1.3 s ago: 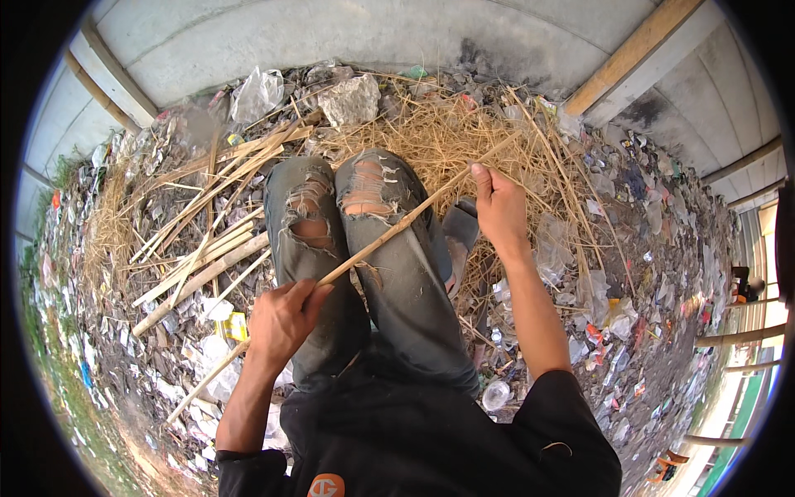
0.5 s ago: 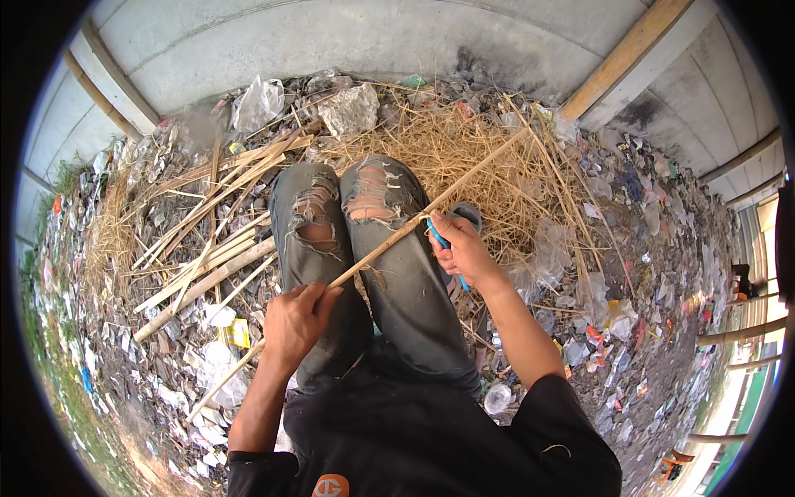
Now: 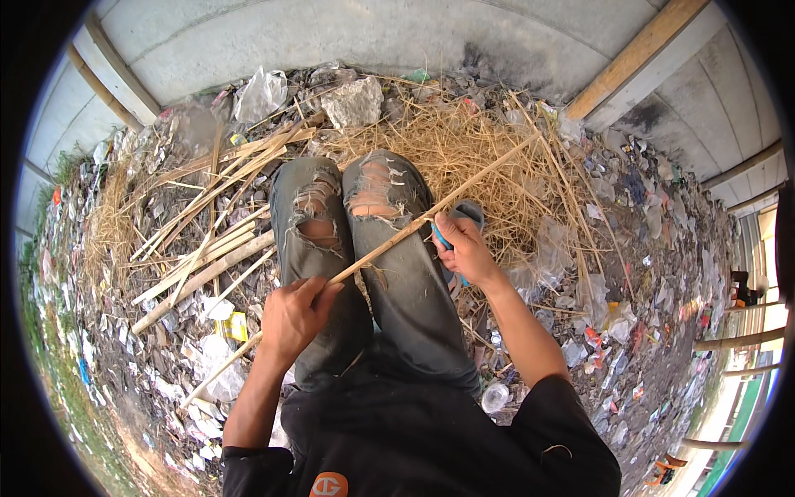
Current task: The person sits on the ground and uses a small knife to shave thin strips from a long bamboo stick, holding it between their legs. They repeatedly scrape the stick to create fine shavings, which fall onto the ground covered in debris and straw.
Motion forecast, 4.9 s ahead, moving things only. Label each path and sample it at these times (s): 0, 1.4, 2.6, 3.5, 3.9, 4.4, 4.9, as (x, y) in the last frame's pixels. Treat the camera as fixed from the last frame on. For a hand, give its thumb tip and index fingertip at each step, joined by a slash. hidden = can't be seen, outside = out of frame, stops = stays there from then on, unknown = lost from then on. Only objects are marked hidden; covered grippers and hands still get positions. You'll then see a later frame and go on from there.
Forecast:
blue utility knife: (447, 246) (546, 174) (452, 244) hidden hidden (451, 248) (471, 233)
right hand: (440, 215)/(440, 244) (531, 170)/(536, 179) (444, 212)/(453, 248) (434, 222)/(443, 251) (435, 222)/(447, 243) (440, 214)/(454, 251) (457, 223)/(455, 237)

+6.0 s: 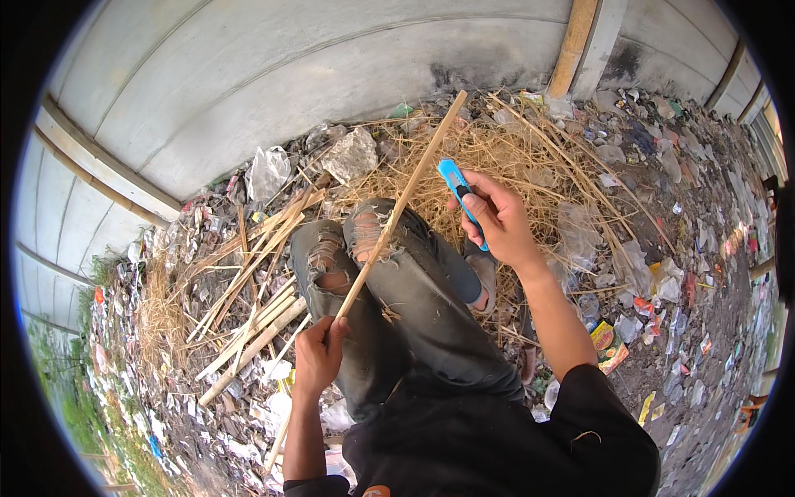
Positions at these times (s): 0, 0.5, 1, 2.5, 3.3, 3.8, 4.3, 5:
long bamboo stick: (361, 280) (325, 267) (293, 257) (234, 213) (232, 215) stops
blue utility knife: (463, 196) (450, 192) (392, 147) (382, 187) (383, 187) (377, 186) stops
left hand: (342, 319)/(341, 331) (309, 319)/(320, 334) (293, 287)/(314, 285) (238, 245)/(255, 254) stops
right hand: (465, 197)/(454, 175) (453, 193)/(445, 177) (378, 139)/(390, 159) (367, 177)/(376, 188) (369, 177)/(379, 188) (363, 179)/(373, 187) (368, 182)/(369, 189) (368, 182)/(367, 187)

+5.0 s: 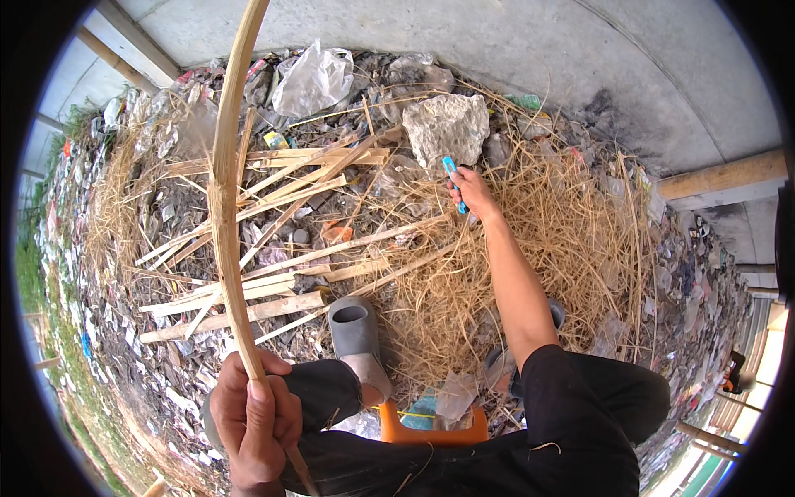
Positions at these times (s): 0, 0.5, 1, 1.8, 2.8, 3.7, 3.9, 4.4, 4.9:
long bamboo stick: (225, 236) (225, 236) (225, 235) (222, 228) (217, 235) (192, 265) (203, 270) (257, 347) (277, 429)
blue utility knife: (456, 184) (456, 188) (457, 188) (449, 187) (443, 175) (461, 165) (476, 177) (528, 198) (697, 349)
left hand: (250, 374)/(278, 369) (252, 376)/(280, 367) (251, 374)/(279, 369) (255, 377)/(275, 368) (241, 367)/(270, 357) (217, 358)/(244, 344) (223, 357)/(251, 343) (257, 356)/(290, 344) (265, 409)/(293, 382)
right hand: (451, 172)/(445, 176) (451, 177)/(444, 179) (455, 184)/(450, 168) (445, 170)/(445, 192) (444, 177)/(448, 187) (460, 159)/(460, 181) (478, 174)/(471, 188) (535, 197)/(506, 196) (756, 323)/(728, 305)

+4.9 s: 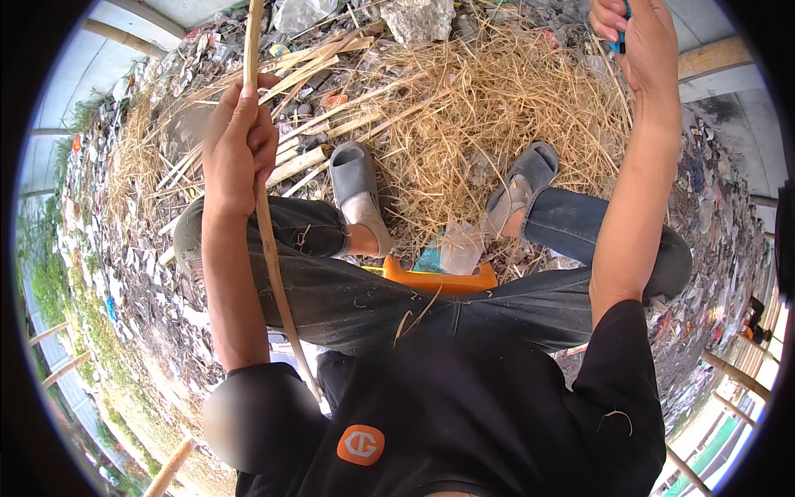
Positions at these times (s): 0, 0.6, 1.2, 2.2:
long bamboo stick: (252, 137) (262, 101) (349, 57) (411, 123)
blue utility knife: (620, 22) outside (563, 24) (487, 86)
left hand: (248, 87)/(275, 81) (261, 102)/(288, 96) (340, 78)/(366, 90) (393, 174)/(388, 134)
right hand: outside outside/(488, 15) (576, 22)/(526, 24) (474, 90)/(504, 102)

